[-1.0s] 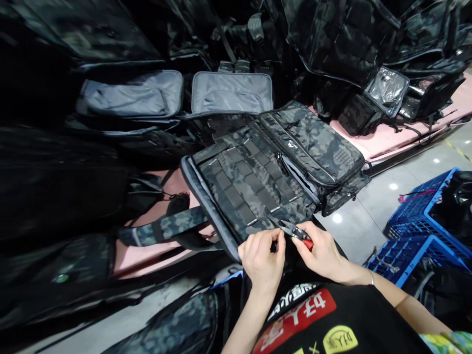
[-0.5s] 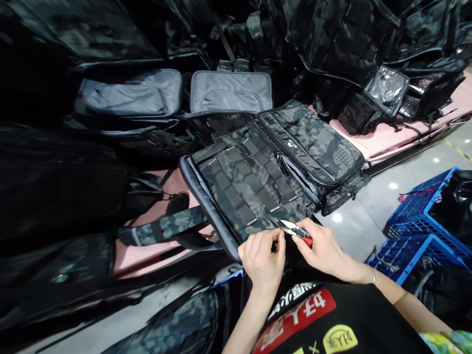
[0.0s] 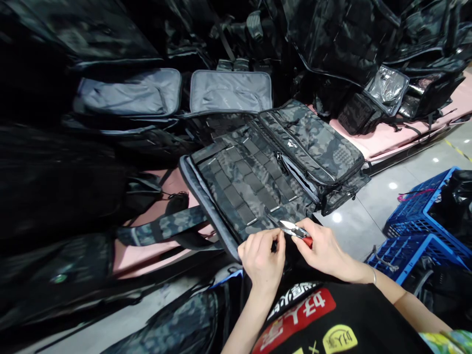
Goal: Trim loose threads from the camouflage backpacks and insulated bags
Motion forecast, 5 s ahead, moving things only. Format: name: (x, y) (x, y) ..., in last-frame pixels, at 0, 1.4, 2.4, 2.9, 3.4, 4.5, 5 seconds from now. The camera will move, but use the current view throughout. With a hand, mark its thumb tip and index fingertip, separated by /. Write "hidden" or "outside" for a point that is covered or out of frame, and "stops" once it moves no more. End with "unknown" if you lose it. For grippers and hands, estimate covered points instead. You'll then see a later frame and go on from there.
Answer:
camouflage backpack: (271, 175) (272, 175) (271, 175) (273, 175) (271, 173) (247, 175) (244, 177)
red-handled thread snips: (298, 232) (294, 227) (309, 218) (306, 224) (364, 195) (315, 227) (314, 233)
left hand: (280, 233)/(281, 236) (278, 230)/(277, 232) (275, 232)/(273, 231) (242, 245)/(241, 245) (297, 245)/(296, 224) (275, 215)/(274, 210) (268, 216)/(270, 216)
right hand: (297, 239)/(295, 231) (290, 232)/(292, 226) (305, 221)/(304, 214) (300, 230)/(302, 223) (360, 189)/(359, 184) (311, 229)/(310, 225) (312, 236)/(311, 227)

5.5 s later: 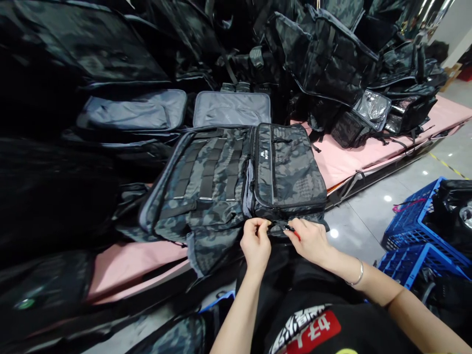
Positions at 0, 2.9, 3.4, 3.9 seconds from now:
camouflage backpack: (242, 189) (236, 177) (231, 192) (225, 208)
red-handled thread snips: (290, 229) hidden hidden (321, 227)
left hand: (264, 223)/(265, 225) (281, 171)/(283, 175) unknown

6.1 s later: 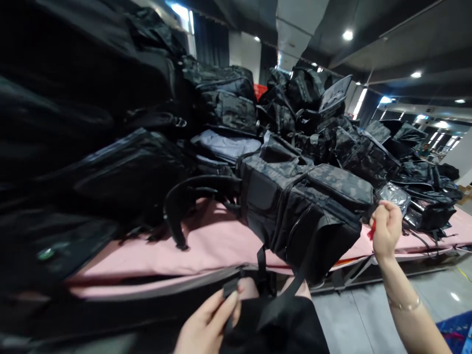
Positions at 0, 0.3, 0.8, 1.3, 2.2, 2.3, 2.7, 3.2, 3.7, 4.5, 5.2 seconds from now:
red-handled thread snips: (374, 224) (306, 301) (306, 305) (349, 230) (330, 205) (334, 207) (336, 209) (346, 216) (357, 215) stops
right hand: (379, 209)/(378, 204) (307, 312)/(303, 295) (303, 315)/(299, 304) (346, 238)/(347, 228) (330, 205)/(331, 203) (331, 206)/(332, 204) (333, 207)/(332, 209) (344, 214)/(342, 213) (353, 215)/(352, 210) (355, 216)/(355, 210) (355, 218)/(355, 212)

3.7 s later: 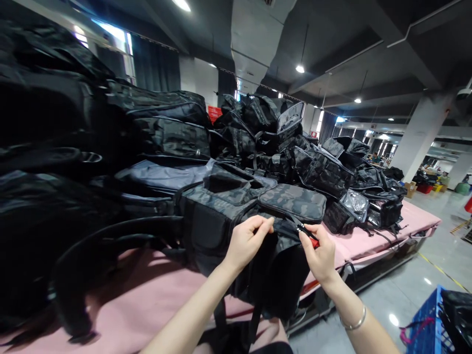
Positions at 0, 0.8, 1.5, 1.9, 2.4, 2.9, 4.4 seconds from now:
camouflage backpack: (252, 234) (253, 233) (256, 232) (253, 233) (250, 233) (250, 234) (260, 243)
red-handled thread snips: (308, 234) (308, 232) (308, 233) (289, 238) (254, 228) (263, 231) (341, 218)
left hand: (271, 220)/(270, 230) (278, 224)/(277, 225) (257, 223)/(252, 220) (237, 224)/(238, 229) (232, 224)/(232, 231) (225, 221)/(231, 229) (205, 340)/(208, 345)
right hand: (304, 235)/(304, 230) (306, 236)/(307, 229) (307, 238)/(308, 231) (287, 241)/(288, 234) (251, 233)/(256, 229) (260, 234)/(263, 228) (332, 213)/(340, 222)

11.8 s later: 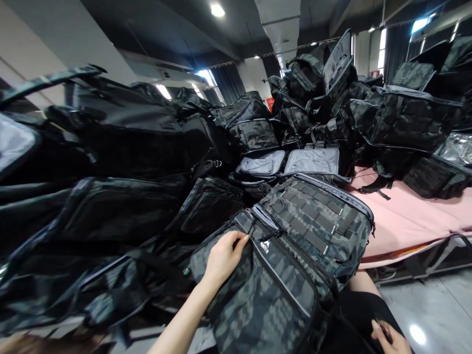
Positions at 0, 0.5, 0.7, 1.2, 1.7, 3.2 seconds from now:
red-handled thread snips: hidden (387, 333) (387, 333) (388, 333) (387, 333) (390, 345)
left hand: (247, 236)/(245, 239) (260, 235)/(271, 229) (260, 240)/(271, 234) (258, 240)/(270, 226) (259, 243)/(277, 231) (283, 259)/(277, 276)

